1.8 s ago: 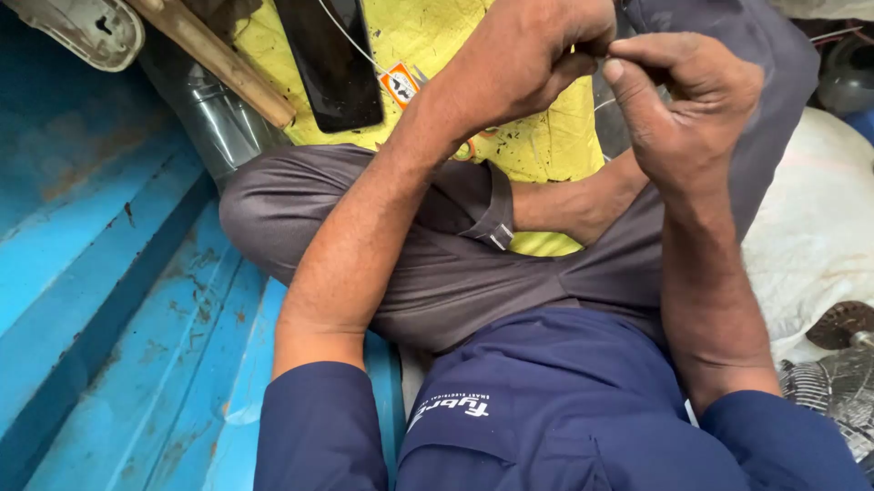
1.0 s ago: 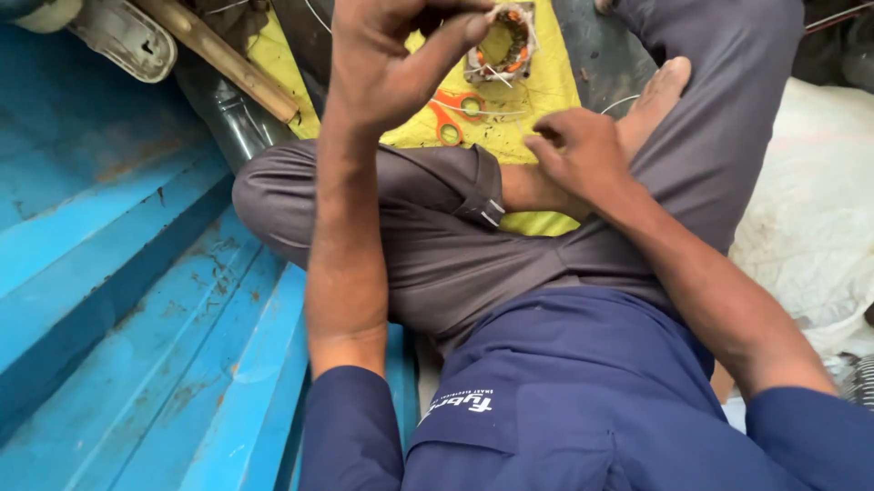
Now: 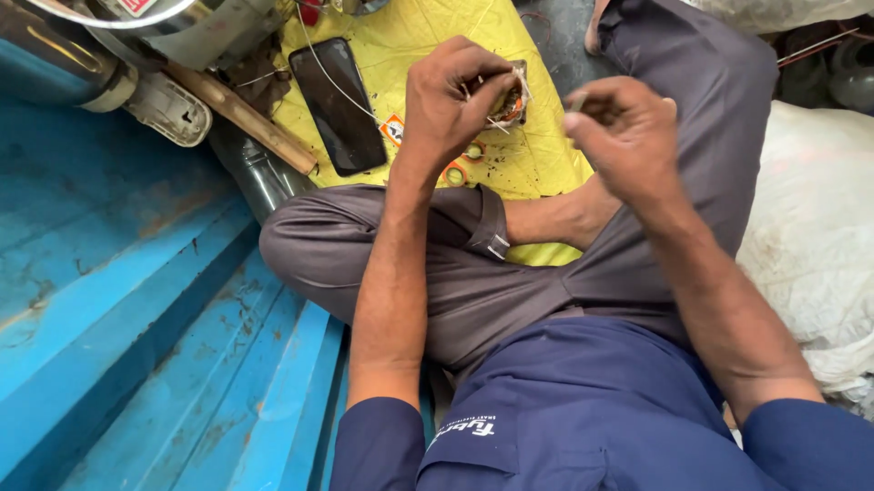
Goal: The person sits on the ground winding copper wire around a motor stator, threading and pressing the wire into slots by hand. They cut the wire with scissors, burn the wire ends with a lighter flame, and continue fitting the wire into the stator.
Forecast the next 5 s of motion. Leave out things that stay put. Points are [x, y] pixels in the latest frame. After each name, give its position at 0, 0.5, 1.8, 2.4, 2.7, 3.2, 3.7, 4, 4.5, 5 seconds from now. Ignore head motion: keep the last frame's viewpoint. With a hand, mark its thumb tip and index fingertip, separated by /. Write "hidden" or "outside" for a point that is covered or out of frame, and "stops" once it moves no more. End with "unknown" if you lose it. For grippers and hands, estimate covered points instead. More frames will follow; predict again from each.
left hand: [504, 74]/[502, 68] [504, 82]/[498, 72] [480, 83]/[475, 80] stops
right hand: [568, 114]/[574, 103] [494, 81]/[485, 72] [519, 59]/[517, 55] stops

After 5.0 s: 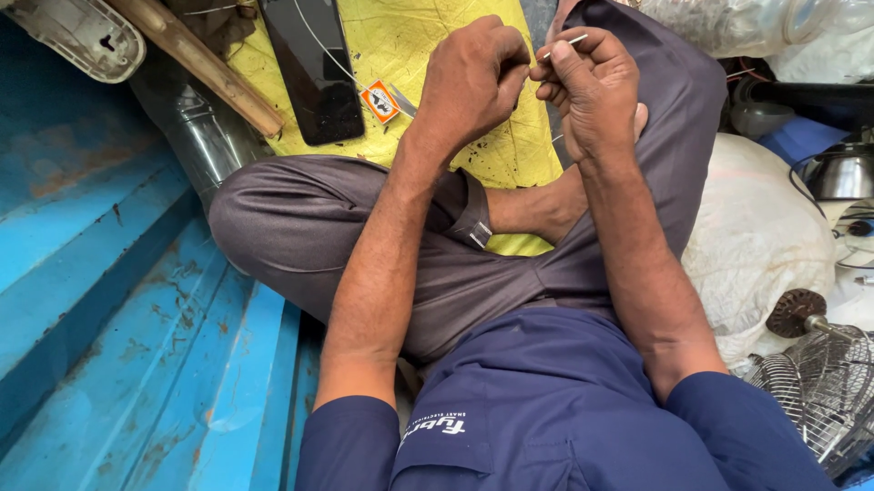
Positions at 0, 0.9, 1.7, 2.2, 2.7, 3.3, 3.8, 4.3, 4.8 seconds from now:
short white insulating sleeve: [567, 44] [561, 46] [561, 48] [563, 47] [559, 49] [552, 55] stops
right hand: [561, 46]/[561, 40] [557, 48]/[556, 41] [556, 49]/[558, 38] [555, 47]/[562, 33] [548, 52]/[556, 38] [542, 55]/[550, 41] [539, 55]/[546, 41] [543, 53]/[552, 39] [536, 60]/[537, 48]

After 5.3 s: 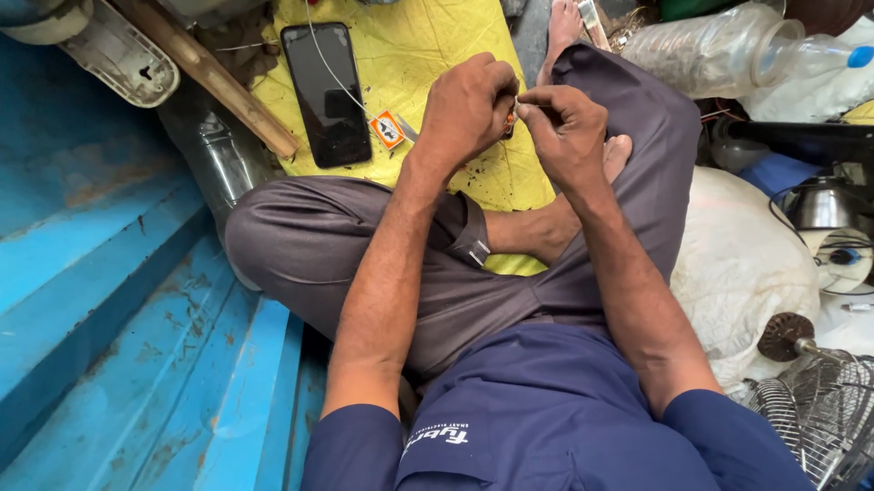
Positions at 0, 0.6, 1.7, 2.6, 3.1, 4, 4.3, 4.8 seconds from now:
left hand: [509, 94]/[506, 91] [510, 97]/[505, 96] [508, 91]/[504, 90] [516, 66]/[513, 67] [506, 55]/[504, 50] [505, 61]/[509, 50] [502, 64]/[498, 55] [513, 52]/[514, 42]
right hand: [527, 108]/[527, 98] [525, 108]/[526, 100] [532, 97]/[535, 102] [529, 76]/[532, 64] [518, 63]/[519, 53] [531, 56]/[535, 46] [529, 61]/[537, 58] [571, 44]/[574, 37]

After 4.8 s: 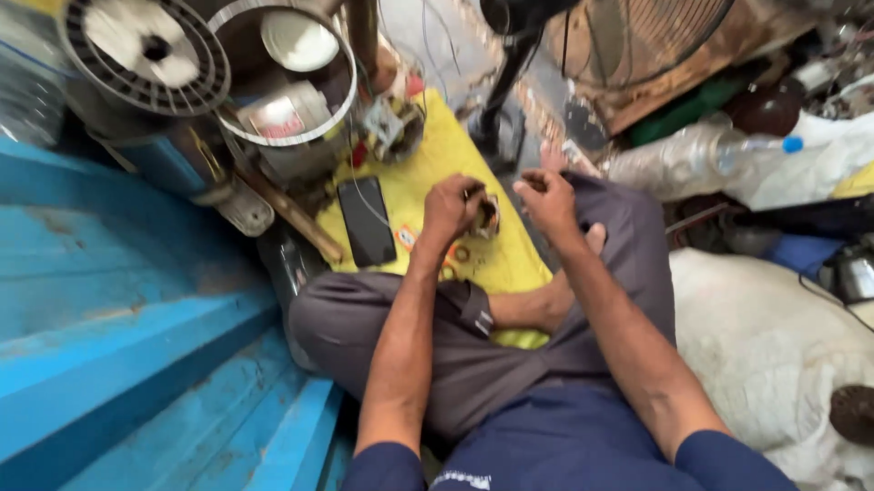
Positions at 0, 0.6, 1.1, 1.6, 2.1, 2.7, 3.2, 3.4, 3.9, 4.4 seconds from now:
left hand: [481, 192]/[481, 186] [478, 199]/[478, 189] [481, 203]/[479, 199] stops
right hand: [523, 182]/[526, 178] [507, 206]/[507, 197] [489, 197]/[493, 192] [488, 188]/[493, 191] [503, 194]/[490, 190] [494, 208]/[494, 200] [503, 182]/[505, 186] [499, 202]/[492, 196] [499, 195]/[504, 203] [490, 208]/[487, 199]

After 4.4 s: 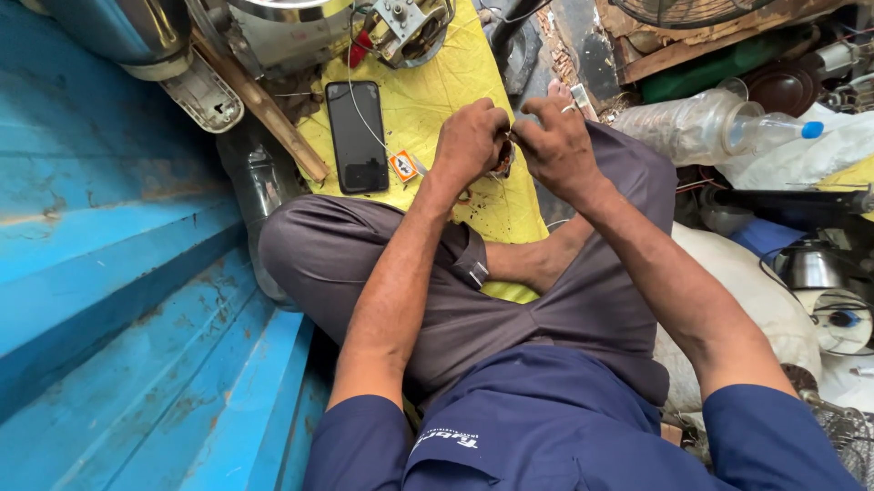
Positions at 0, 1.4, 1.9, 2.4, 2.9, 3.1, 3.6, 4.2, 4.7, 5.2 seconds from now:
square motor stator with copper windings: [500, 157] [500, 157] [500, 157] [500, 157] [500, 157] [500, 157] [500, 157] [500, 157] [514, 142] [535, 112]
left hand: [502, 132]/[500, 129] [508, 108]/[508, 90] [526, 96]/[502, 78] [521, 60]/[525, 43] [511, 43]/[519, 17] [507, 27]/outside [499, 71]/[497, 55] [528, 85]/[534, 59] [502, 60]/[509, 40] [500, 62]/[514, 41]
right hand: [518, 138]/[519, 127] [561, 187]/[557, 196] [567, 146]/[567, 133] [532, 107]/[528, 102] [516, 114]/[511, 104] [520, 103]/[519, 103] [535, 82]/[532, 85] [549, 114]/[544, 108] [532, 131]/[534, 101] [553, 97]/[549, 67]

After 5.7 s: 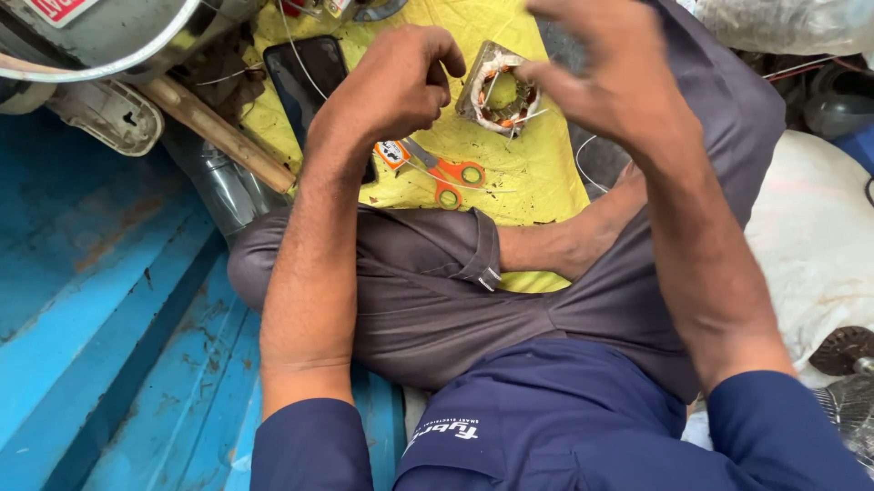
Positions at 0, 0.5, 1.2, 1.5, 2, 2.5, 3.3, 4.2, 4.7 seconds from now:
left hand: [432, 91]/[451, 69] [451, 105]/[443, 89] [434, 146]/[438, 143] [422, 150]/[428, 142] [413, 149]/[417, 131] [428, 94]/[417, 85] [317, 46]/[305, 4] [395, 88]/[376, 58] [292, 38]/[278, 5]
right hand: [518, 90]/[524, 33] [522, 147]/[528, 128] [509, 153]/[515, 154] [475, 193]/[476, 192] [488, 148]/[483, 157] [473, 175]/[470, 167] outside [525, 227]/[544, 212] [525, 227]/[545, 210]

